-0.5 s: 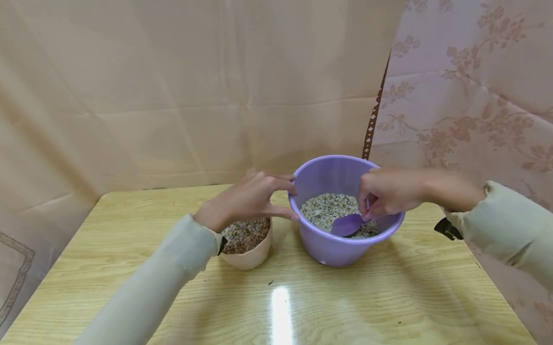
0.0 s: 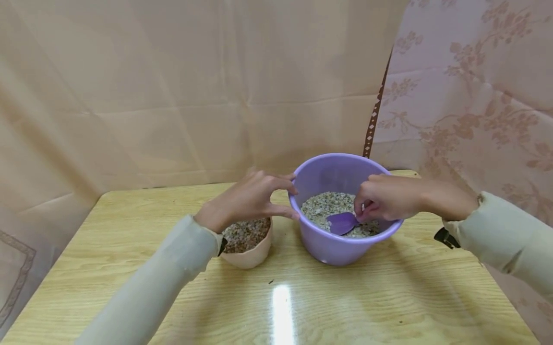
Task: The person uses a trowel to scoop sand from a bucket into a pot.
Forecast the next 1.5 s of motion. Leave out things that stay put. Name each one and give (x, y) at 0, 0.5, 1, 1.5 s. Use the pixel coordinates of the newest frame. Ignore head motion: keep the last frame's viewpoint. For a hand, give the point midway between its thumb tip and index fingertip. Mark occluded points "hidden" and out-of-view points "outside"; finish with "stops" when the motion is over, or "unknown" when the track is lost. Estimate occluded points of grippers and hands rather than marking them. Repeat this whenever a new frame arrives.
purple trowel with pink handle: (350, 221) (347, 216) (338, 208) (338, 207)
right hand: (361, 223) (356, 218) (352, 213) (349, 212)

